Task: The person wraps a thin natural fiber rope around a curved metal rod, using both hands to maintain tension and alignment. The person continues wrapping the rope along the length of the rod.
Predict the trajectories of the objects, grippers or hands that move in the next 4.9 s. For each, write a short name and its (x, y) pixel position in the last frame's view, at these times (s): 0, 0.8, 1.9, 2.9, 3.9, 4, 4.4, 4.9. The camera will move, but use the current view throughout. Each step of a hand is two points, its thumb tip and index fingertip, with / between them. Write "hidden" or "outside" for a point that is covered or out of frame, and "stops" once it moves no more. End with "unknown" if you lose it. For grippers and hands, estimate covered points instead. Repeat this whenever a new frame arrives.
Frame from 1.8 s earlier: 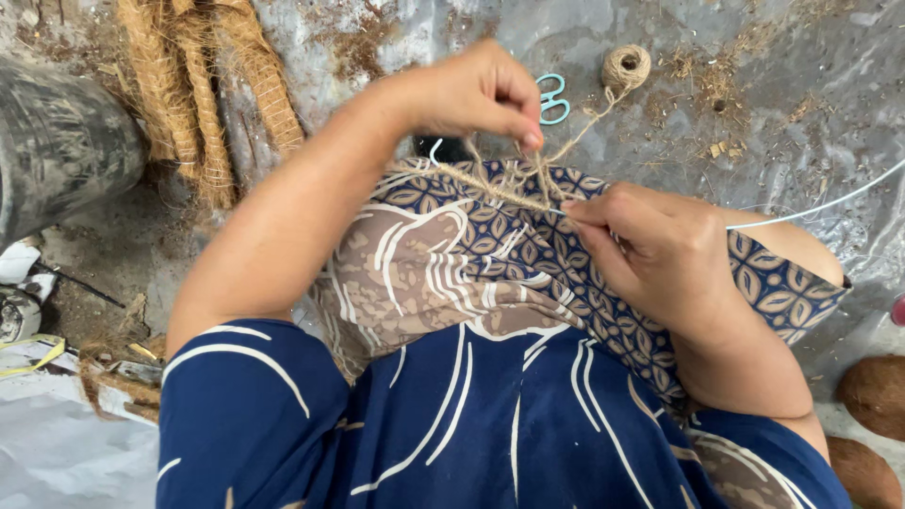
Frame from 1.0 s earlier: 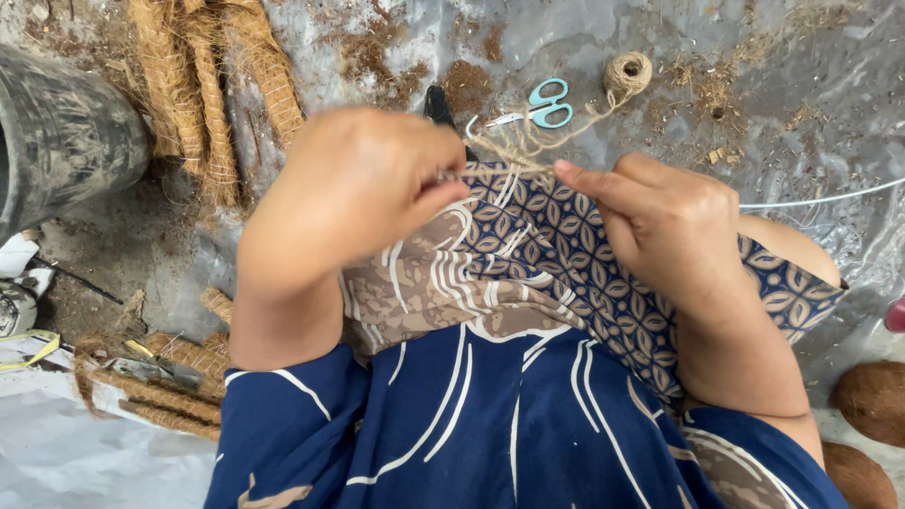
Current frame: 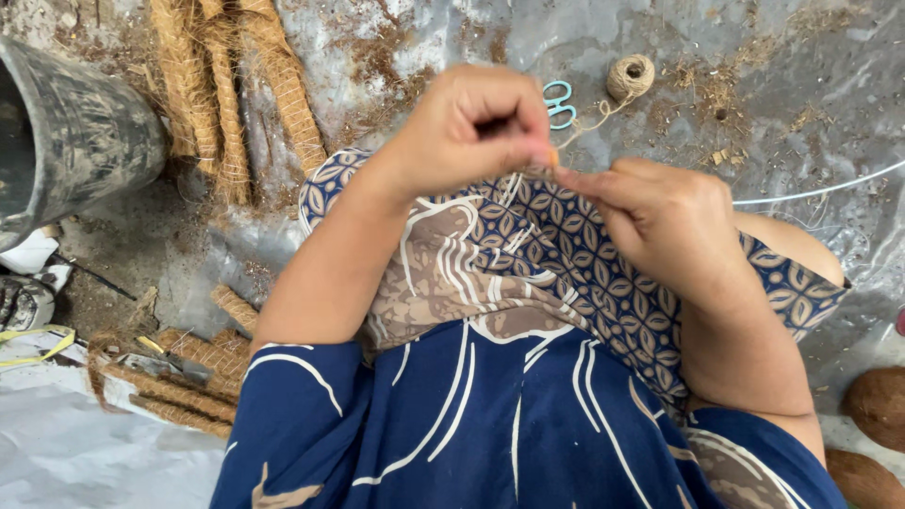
curved pale blue metal rod: (741, 202) (772, 215) (736, 214) (728, 209) (721, 221) (725, 222) (747, 216) (715, 225)
thin jute rope: (549, 164) (565, 123) (561, 166) (559, 195) (549, 185) (541, 188) (519, 174) (570, 124)
left hand: (541, 155)/(525, 151) (545, 57)/(539, 56) (560, 198)/(562, 186) (546, 216)/(544, 205) (536, 196)/(512, 180) (524, 175)/(501, 160) (464, 180)/(441, 179) (553, 198)/(531, 198)
right hand: (594, 192)/(562, 175) (617, 202)/(597, 177) (597, 188)/(598, 158) (585, 194)/(597, 186) (583, 207)/(566, 195) (585, 211)/(567, 199) (603, 183)/(588, 177) (576, 217)/(584, 221)

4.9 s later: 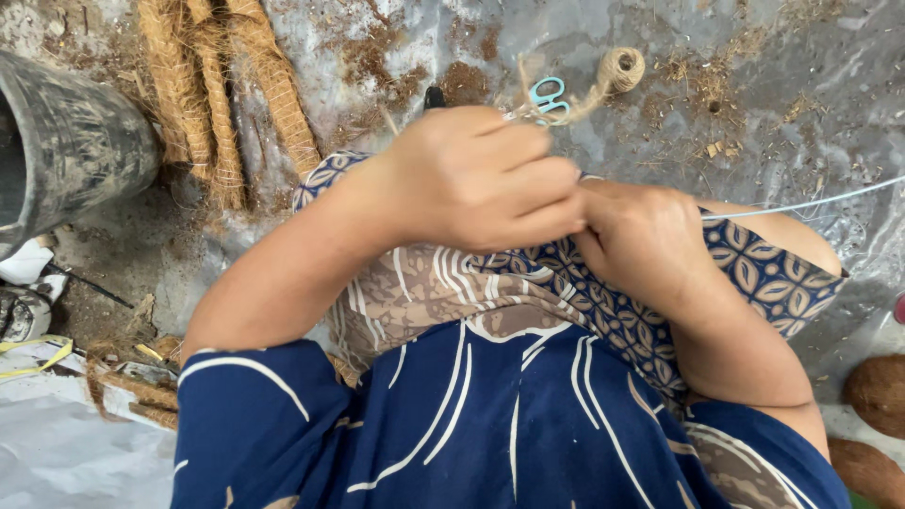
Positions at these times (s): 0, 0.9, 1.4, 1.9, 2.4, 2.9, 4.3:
curved pale blue metal rod: (711, 216) (753, 210) (726, 199) (708, 204) (725, 209) (720, 219) (721, 208)
thin jute rope: (563, 119) (552, 193) (564, 177) (531, 160) (511, 167) (569, 167) (568, 216)
left hand: (548, 194)/(525, 194) (534, 199)/(575, 151) (555, 204)/(543, 205) (546, 214)/(540, 207) (487, 141)/(454, 140) (577, 126)/(561, 120) (551, 268)/(559, 259)
right hand: (572, 212)/(580, 216) (600, 208)/(582, 191) (591, 176)/(583, 147) (572, 182)/(553, 162) (576, 207)/(553, 196) (576, 219)/(565, 209) (575, 189)/(574, 167)

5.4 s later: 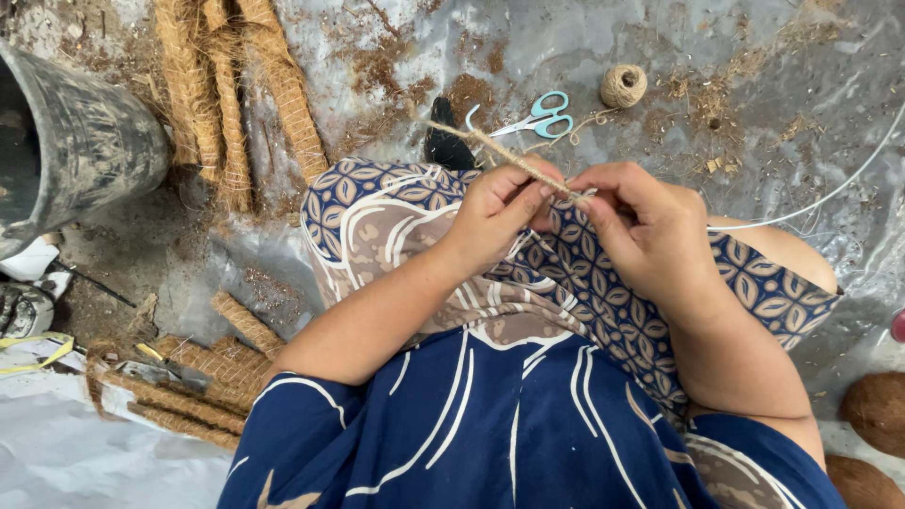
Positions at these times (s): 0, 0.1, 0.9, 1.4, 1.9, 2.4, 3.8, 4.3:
curved pale blue metal rod: (717, 229) (708, 234) (703, 217) (743, 222) (732, 228) (722, 233) (775, 211) (762, 221)
thin jute rope: (561, 189) (558, 197) (536, 193) (533, 179) (577, 125) (556, 156) (580, 196) (575, 172)
left hand: (546, 185)/(561, 183) (555, 193)/(566, 192) (536, 203)/(544, 209) (498, 159)/(472, 158) (589, 209)/(573, 202) (603, 248)/(588, 244) (545, 230)/(543, 231) (569, 223)/(564, 166)
right hand: (588, 201)/(588, 180) (578, 208)/(581, 183) (574, 206)/(566, 194) (605, 200)/(587, 190) (586, 218)/(599, 221) (587, 240)/(600, 237) (628, 171)/(626, 148) (619, 188)/(610, 175)

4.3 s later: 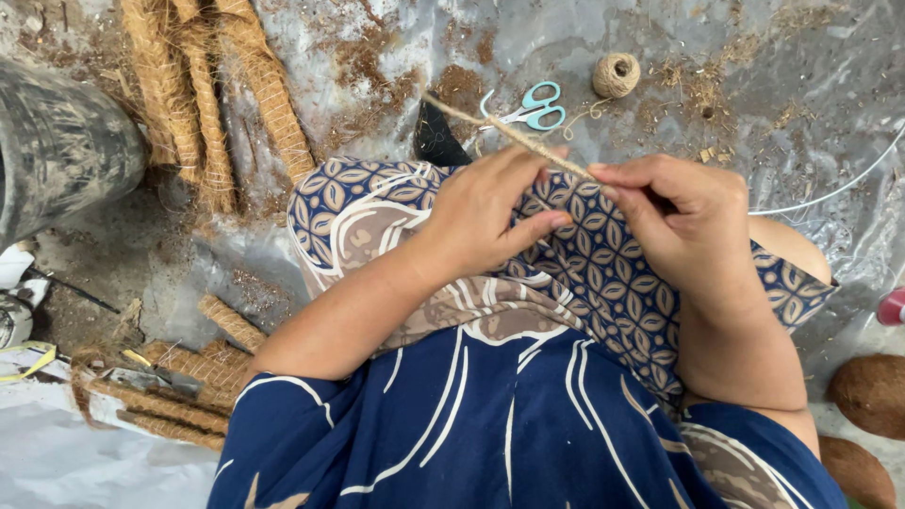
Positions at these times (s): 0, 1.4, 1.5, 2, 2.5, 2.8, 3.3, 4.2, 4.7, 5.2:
curved pale blue metal rod: (756, 213) (709, 209) (706, 210) (698, 220) (696, 216) (740, 215) (764, 214) (736, 207) (736, 201) (713, 210)
thin jute rope: (568, 165) (549, 175) (556, 176) (547, 189) (536, 178) (519, 159) (570, 170) (563, 174) (556, 171) (573, 133)
left hand: (563, 218)/(558, 159) (543, 210)/(551, 199) (548, 205)/(553, 195) (543, 184)/(538, 175) (538, 169)/(537, 157) (472, 133)/(470, 124) (537, 169)/(583, 136) (549, 189)/(555, 182) (534, 181)/(530, 177) (575, 206)/(569, 196)
right hand: (613, 181)/(604, 169) (572, 188)/(570, 177) (570, 190)/(570, 181) (555, 202)/(564, 180) (553, 197)/(548, 184) (583, 200)/(578, 188) (612, 184)/(609, 170) (594, 186)/(589, 163) (600, 176)/(594, 166) (571, 224)/(581, 221)

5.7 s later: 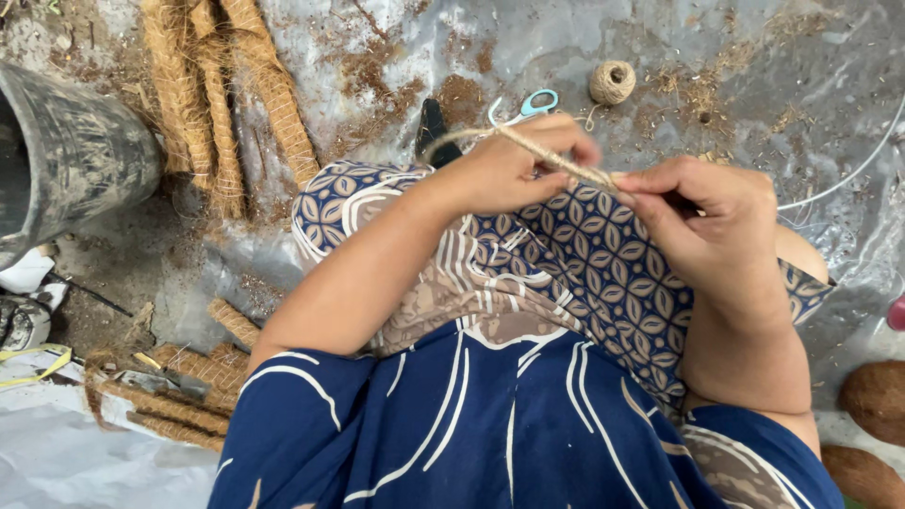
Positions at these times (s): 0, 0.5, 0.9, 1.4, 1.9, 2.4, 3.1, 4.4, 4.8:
curved pale blue metal rod: (783, 206) (767, 208) (731, 215) (727, 212) (725, 209) (722, 202) (717, 218) (734, 211) (732, 212)
thin jute rope: (584, 174) (583, 166) (575, 173) (573, 170) (575, 177) (578, 176) (562, 207) (567, 164) (573, 171)
left hand: (568, 183)/(583, 168) (564, 164)/(578, 160) (584, 191)/(583, 204) (584, 187)/(582, 209) (577, 192)/(583, 207) (576, 196)/(593, 195) (522, 181)/(499, 212) (565, 189)/(574, 154) (570, 188)/(576, 176)
right hand: (626, 190)/(630, 184) (619, 185)/(620, 175) (597, 190)/(608, 167) (594, 189)/(608, 175) (593, 199)/(612, 185) (590, 195)/(615, 181) (582, 214)/(594, 202) (603, 175)/(598, 172) (595, 181)/(591, 166)

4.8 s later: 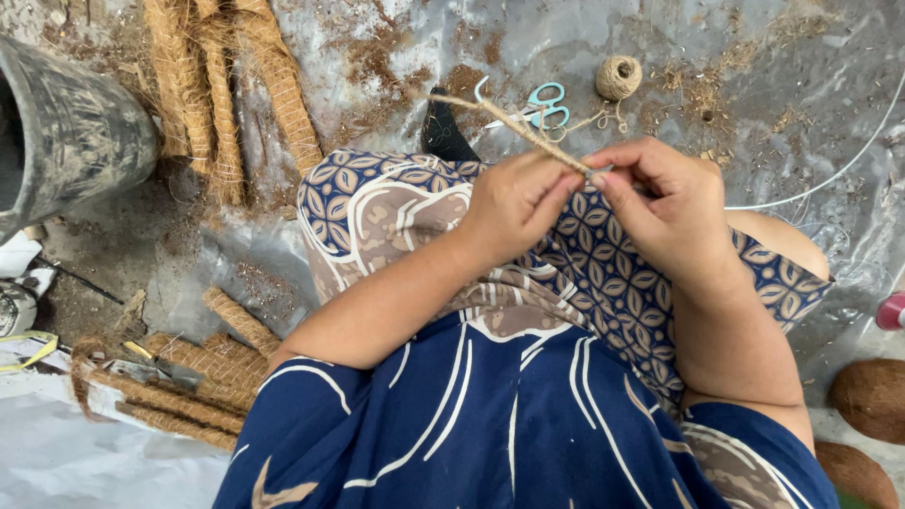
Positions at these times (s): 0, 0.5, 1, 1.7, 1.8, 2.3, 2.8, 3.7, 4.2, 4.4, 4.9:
curved pale blue metal rod: (734, 208) (730, 210) (727, 212) (724, 209) (726, 208) (717, 205) (722, 215) (758, 211) (765, 220) (781, 217) (751, 216)
thin jute rope: (577, 165) (571, 194) (569, 197) (569, 163) (570, 162) (554, 157) (573, 176) (565, 155) (565, 123) (598, 129) (599, 155)
left hand: (574, 181)/(580, 170) (586, 227)/(542, 229) (577, 218)/(540, 226) (558, 186)/(559, 173) (561, 191)/(565, 174) (531, 173)/(544, 164) (576, 169)/(560, 153) (525, 168)/(518, 152) (506, 77)/(502, 73) (568, 106)/(566, 113) (603, 171)/(612, 165)
right hand: (599, 176)/(596, 160) (592, 200)/(586, 180) (590, 206)/(591, 187) (593, 172)/(593, 160) (595, 172)/(592, 160) (584, 172)/(576, 162) (583, 187)/(593, 179) (615, 169)/(615, 164) (621, 191)/(614, 179) (634, 168)/(637, 165) (618, 163)/(626, 156)

